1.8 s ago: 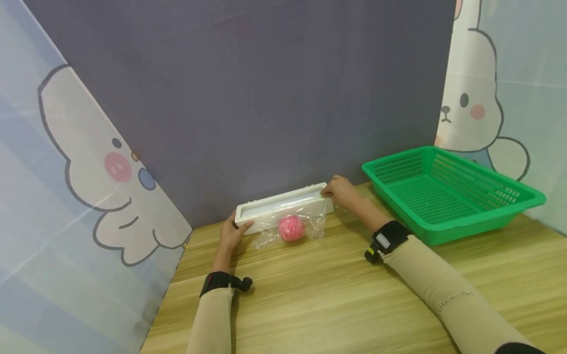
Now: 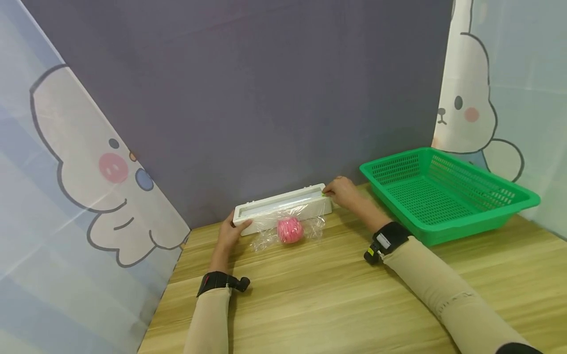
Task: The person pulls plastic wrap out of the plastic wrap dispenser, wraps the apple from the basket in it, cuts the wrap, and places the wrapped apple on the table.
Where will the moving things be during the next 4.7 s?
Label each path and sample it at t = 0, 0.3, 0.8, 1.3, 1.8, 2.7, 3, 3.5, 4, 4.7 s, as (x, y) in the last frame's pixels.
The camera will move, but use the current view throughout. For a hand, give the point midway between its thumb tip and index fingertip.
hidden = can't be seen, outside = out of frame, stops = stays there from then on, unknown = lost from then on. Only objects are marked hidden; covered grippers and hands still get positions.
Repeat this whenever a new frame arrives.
left hand: (240, 215) (239, 216) (232, 220) (241, 215) (248, 224) (244, 224) (243, 228) (246, 241) (247, 245) (262, 227)
right hand: (325, 194) (324, 194) (328, 194) (324, 204) (323, 204) (320, 199) (320, 205) (328, 219) (332, 229) (323, 207)

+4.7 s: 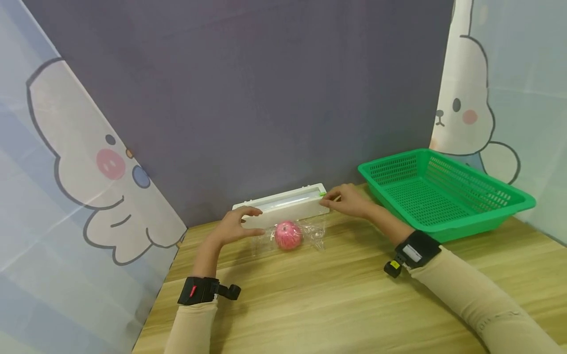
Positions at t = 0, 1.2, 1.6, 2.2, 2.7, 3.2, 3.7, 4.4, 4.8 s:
pink apple: (287, 235) (293, 224) (294, 219) (295, 206) (293, 196) (290, 199) (288, 200) (292, 202) (293, 203)
clear plastic wrap sheet: (288, 235) (294, 223) (294, 218) (285, 205) (282, 192) (278, 194) (285, 198) (295, 203) (296, 204)
left hand: (261, 226) (292, 229) (293, 224) (246, 184) (241, 178) (252, 177) (268, 181) (283, 189) (291, 194)
right hand: (321, 207) (294, 222) (293, 223) (297, 205) (299, 192) (295, 195) (293, 196) stops

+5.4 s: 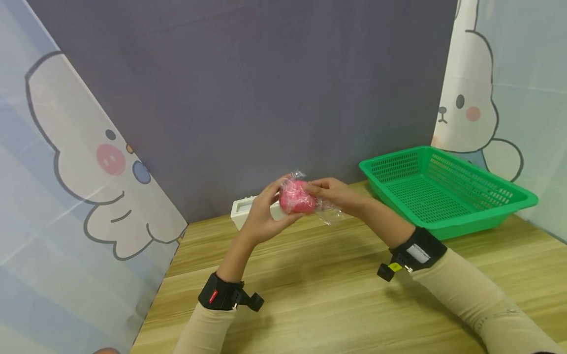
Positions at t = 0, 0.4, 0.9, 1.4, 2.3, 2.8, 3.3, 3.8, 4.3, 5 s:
pink apple: (298, 198) (289, 190) (287, 188) (286, 191) (286, 195) (286, 196) (291, 192) (290, 190) (285, 186) (290, 187)
clear plastic wrap sheet: (304, 198) (295, 187) (295, 186) (294, 189) (296, 193) (296, 194) (299, 189) (299, 184) (289, 180) (285, 183)
left hand: (296, 197) (289, 190) (284, 189) (271, 176) (287, 183) (286, 188) (291, 190) (286, 186) (279, 186) (265, 178)
right hand: (300, 191) (299, 184) (298, 189) (296, 193) (292, 200) (292, 198) (295, 190) (298, 181) (293, 191) (297, 190)

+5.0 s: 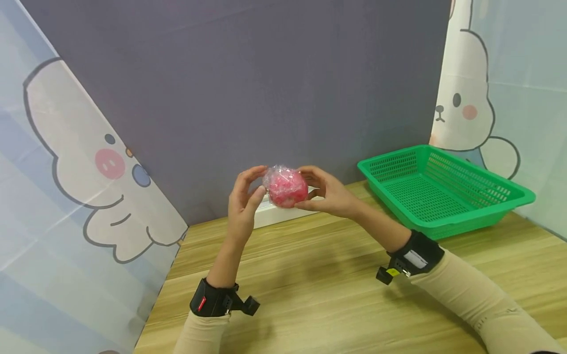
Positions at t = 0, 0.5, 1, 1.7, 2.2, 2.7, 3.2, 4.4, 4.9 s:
pink apple: (288, 188) (287, 194) (289, 194) (293, 185) (296, 181) (298, 180) (299, 180) (297, 181) (295, 177)
clear plastic wrap sheet: (283, 184) (279, 194) (276, 192) (278, 181) (280, 179) (280, 179) (280, 180) (274, 179) (274, 173)
left hand: (263, 179) (263, 189) (243, 180) (256, 184) (264, 194) (242, 187) (243, 181) (245, 174) (242, 175)
right hand: (295, 191) (293, 196) (294, 197) (298, 187) (301, 183) (305, 183) (305, 183) (303, 182) (301, 179)

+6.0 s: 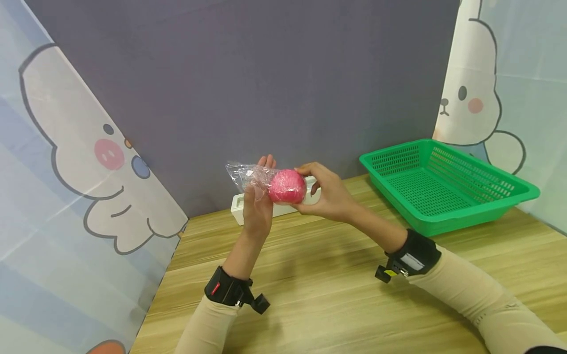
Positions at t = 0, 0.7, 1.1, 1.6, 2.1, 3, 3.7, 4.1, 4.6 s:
pink apple: (287, 187) (288, 189) (285, 187) (283, 185) (282, 187) (279, 194) stops
clear plastic wrap sheet: (268, 182) (275, 185) (272, 184) (271, 183) (272, 185) (276, 191) (277, 191) (280, 195) (281, 194)
left hand: (255, 169) (285, 176) (280, 175) (274, 172) (250, 167) (263, 178) (260, 177) (264, 178) (265, 178)
right hand: (294, 192) (291, 191) (288, 190) (289, 191) (289, 194) (285, 201) (284, 200) (283, 201) (286, 197)

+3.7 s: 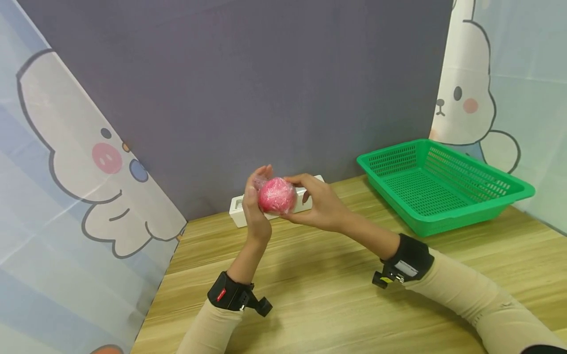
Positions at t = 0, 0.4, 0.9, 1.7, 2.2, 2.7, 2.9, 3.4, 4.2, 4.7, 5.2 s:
pink apple: (277, 196) (278, 198) (279, 196) (287, 192) (289, 192) (284, 194) (282, 195) (284, 195) (287, 185) (286, 186) (291, 202)
clear plastic wrap sheet: (275, 193) (278, 197) (279, 195) (287, 190) (289, 190) (284, 192) (282, 193) (284, 193) (287, 184) (286, 185) (291, 201)
left hand: (258, 179) (261, 180) (263, 179) (277, 178) (281, 179) (276, 181) (275, 180) (274, 177) (282, 188) (282, 189) (286, 207)
right hand: (282, 202) (281, 203) (284, 198) (285, 193) (286, 186) (287, 188) (282, 199) (284, 195) (295, 178) (292, 181) (296, 201)

